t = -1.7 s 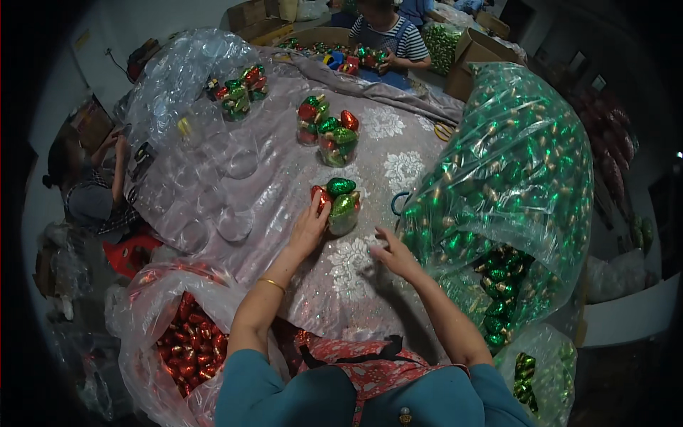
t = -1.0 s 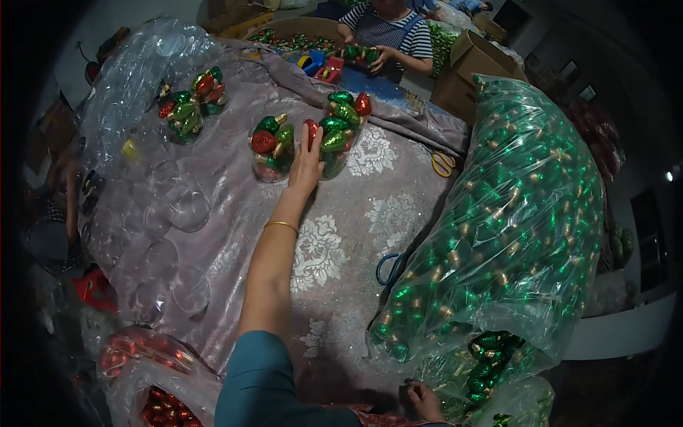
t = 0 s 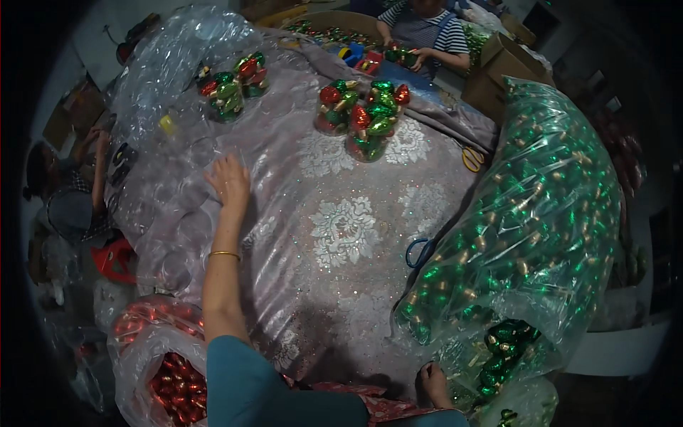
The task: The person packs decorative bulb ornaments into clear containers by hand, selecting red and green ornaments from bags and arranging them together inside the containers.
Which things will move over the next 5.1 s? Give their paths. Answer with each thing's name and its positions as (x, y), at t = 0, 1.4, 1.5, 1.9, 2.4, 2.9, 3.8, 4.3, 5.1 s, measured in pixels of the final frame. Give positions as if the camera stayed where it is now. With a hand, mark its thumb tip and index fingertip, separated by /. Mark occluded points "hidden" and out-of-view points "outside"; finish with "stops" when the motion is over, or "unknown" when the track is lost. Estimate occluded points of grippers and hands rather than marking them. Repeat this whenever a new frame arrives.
clear round plastic container: (225, 179) (416, 382) (416, 381) (407, 390) (396, 379) (406, 377) (411, 374) (412, 368) (412, 368)
dark green bulb ornament: hidden (472, 384) (447, 403) (421, 400) (426, 395) (426, 395) (417, 384) (410, 375) (410, 375)
left hand: (242, 171)/(231, 156) (401, 392)/(410, 385) (403, 392)/(410, 386) (405, 399)/(411, 393) (392, 392)/(401, 386) (397, 400)/(413, 388) (397, 395)/(411, 389) (294, 398)/(293, 389) (222, 349)/(220, 339)
right hand: (423, 369)/(427, 368) (483, 365)/(487, 355) (444, 386)/(453, 377) (518, 408)/(517, 405) (495, 398)/(497, 396) (496, 387)/(500, 388) (436, 401)/(437, 396) (440, 395)/(440, 390) (445, 387)/(445, 382)

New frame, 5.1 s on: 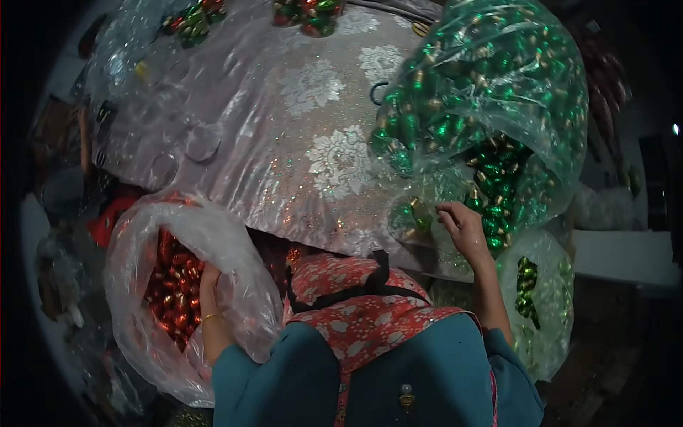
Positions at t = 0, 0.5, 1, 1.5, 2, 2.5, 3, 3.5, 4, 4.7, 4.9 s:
clear round plastic container: (411, 220) (411, 220) (411, 222) (401, 219) (400, 223) (393, 222) (393, 217) (393, 217) (399, 223) (393, 220) (390, 226)
dark green bulb ornament: (401, 215) (401, 215) (401, 215) (401, 215) (401, 215) (401, 215) (403, 207) (404, 206) (418, 207) stops
red bulb ornament: hidden (169, 260) (471, 232) (440, 233) (431, 230) (428, 223) (441, 223) (439, 226) (438, 229) (442, 217) (447, 230)
left hand: (223, 254)/(220, 245) (167, 250)/(151, 253) (409, 228)/(417, 201) (402, 234)/(407, 224) (402, 236)/(403, 227) (401, 239)/(404, 230) (398, 240)/(405, 229) (398, 239)/(404, 228) (395, 236)/(402, 227) (402, 239)/(405, 230) (396, 240)/(400, 230)
right hand: (447, 213)/(445, 207) (476, 208)/(470, 198) (452, 225)/(453, 211) (425, 235)/(427, 227) (413, 237)/(421, 227) (402, 238)/(413, 231) (396, 230)/(402, 215) (396, 233)/(398, 212) (420, 238)/(423, 219) (403, 241)/(407, 232) (443, 223)/(442, 224)

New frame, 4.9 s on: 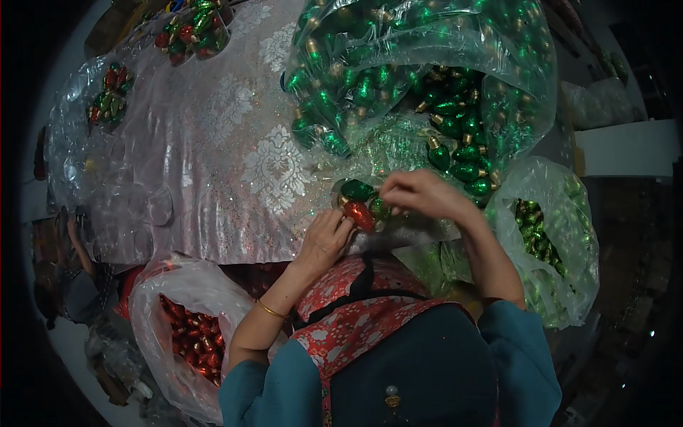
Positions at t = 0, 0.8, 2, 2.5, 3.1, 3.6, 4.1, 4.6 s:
clear round plastic container: (357, 207) (362, 209) (366, 214) (367, 220) (362, 207) (359, 198) (359, 203) (370, 199)
dark green bulb ornament: hidden (423, 197) (361, 199) (360, 207) (372, 206) (374, 200) (357, 187) (352, 191)
left hand: (351, 232)/(349, 222) (353, 234)/(361, 217) (357, 240)/(362, 231) (345, 239)/(354, 224) (337, 213)/(346, 194) (357, 220)/(356, 218) (359, 223)/(360, 218) (355, 230)/(359, 219)
right hand: (388, 201)/(390, 200) (424, 184)/(429, 166) (373, 197)/(383, 192) (374, 204)/(384, 201) (382, 200)/(383, 193) (381, 198)/(381, 191) (376, 208)/(374, 202) (358, 216)/(357, 213)

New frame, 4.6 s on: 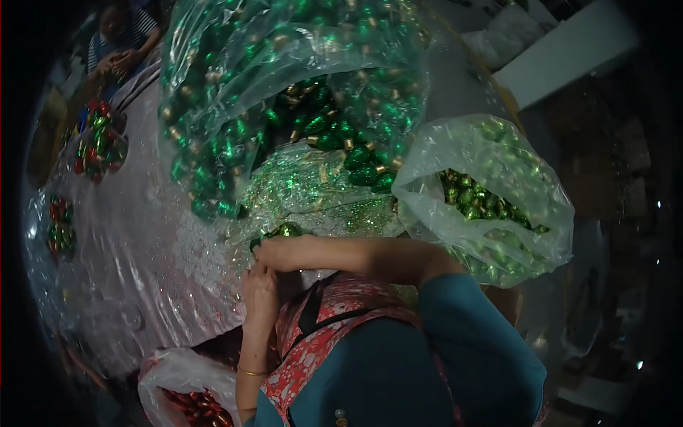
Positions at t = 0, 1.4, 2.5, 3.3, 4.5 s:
clear round plastic container: (276, 246) (280, 253) (273, 260) (268, 258) (266, 255)
dark green bulb ornament: (259, 244) hidden (281, 262) hidden (280, 252)
lime green bulb ornament: hidden (295, 249) (260, 249) (264, 255) (255, 252)
left hand: (276, 278)/(274, 267) (290, 275)/(290, 257) (293, 278)/(292, 269) (287, 280)/(288, 266) (195, 399)/(192, 403)
right hand: (274, 265)/(273, 262) (308, 257)/(286, 234) (293, 262)/(273, 246) (284, 255)/(270, 248) (277, 236)/(259, 238)

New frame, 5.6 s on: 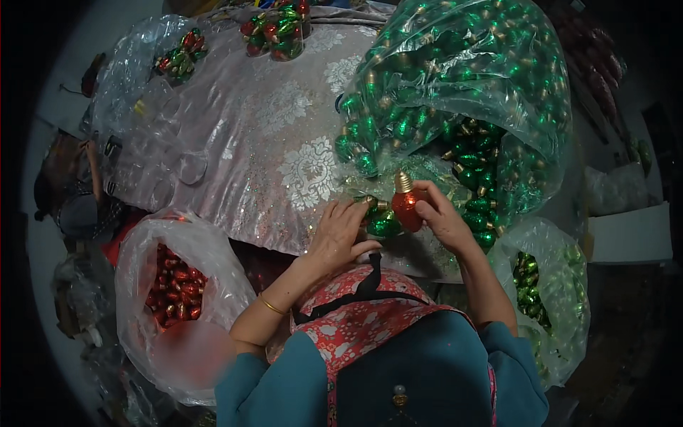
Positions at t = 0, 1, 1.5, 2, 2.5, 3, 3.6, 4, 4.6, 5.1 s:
clear round plastic container: (378, 222) (366, 214) (370, 211) (369, 214) (381, 214) (373, 219) (379, 219) (391, 218) stops
red bulb ornament: (407, 206) (377, 203) (376, 194) (375, 198) (393, 203) stops
dark green bulb ornament: hidden hidden hidden hidden (469, 167) (376, 208) (380, 201) (384, 200) (369, 182) (374, 204)
left hand: (376, 239)/(365, 200) (367, 240)/(372, 217) (366, 236)/(375, 217) (363, 238)/(374, 221) (356, 215)/(355, 192) (361, 199)/(364, 178) (365, 208)/(374, 186) (369, 208)/(378, 185) (361, 201)/(355, 170) (353, 213)/(356, 192)
right hand: (408, 205)/(403, 188) (389, 211)/(389, 201) (386, 213)/(384, 199) (378, 217)/(376, 215) (464, 178)/(465, 173) (389, 214)/(381, 193) (401, 218)/(405, 199) outside (574, 315)/(567, 304) (512, 285)/(522, 289)

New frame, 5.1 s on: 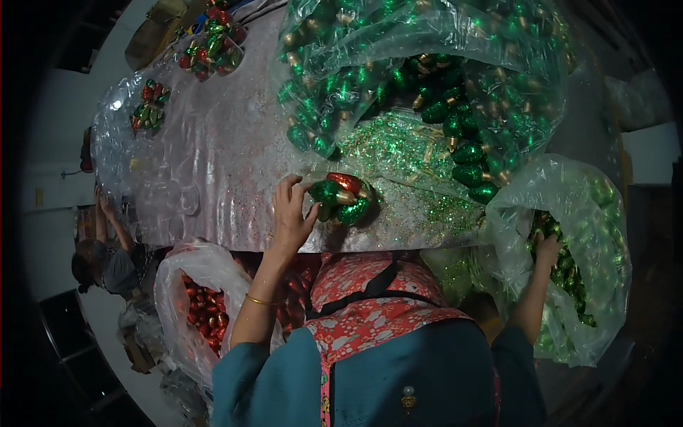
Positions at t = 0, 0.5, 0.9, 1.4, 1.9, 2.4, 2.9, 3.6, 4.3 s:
clear round plastic container: (348, 203) (348, 203) (343, 204) (337, 202) (337, 204) (349, 204) (354, 199) (339, 204) (324, 207)
dark green bulb ornament: (326, 193) (335, 192) (330, 184) (327, 186) (329, 186) (345, 189) (318, 197) stops
lime green bulb ornament: hidden hidden (449, 196) (352, 189) (348, 187) (365, 179) (377, 173) (358, 189) (348, 183)
red bulb ornament: hidden hidden hidden hidden hidden hidden (214, 289) (227, 241) hidden
left hand: (316, 205)/(309, 184) (334, 207)/(336, 177) (334, 191)/(329, 168) (335, 193)/(332, 172) (337, 192)/(332, 171) (340, 194)/(333, 172) (216, 287)/(212, 286) (230, 249)/(213, 235) (348, 240)/(359, 216)
right hand: (540, 234)/(554, 236) (548, 236)/(564, 241) (462, 196)/(467, 177) (349, 190)/(354, 164) (358, 200)/(355, 171) (376, 189)/(371, 173) (385, 188)/(373, 166) (372, 200)/(361, 174) (365, 199)/(352, 176)

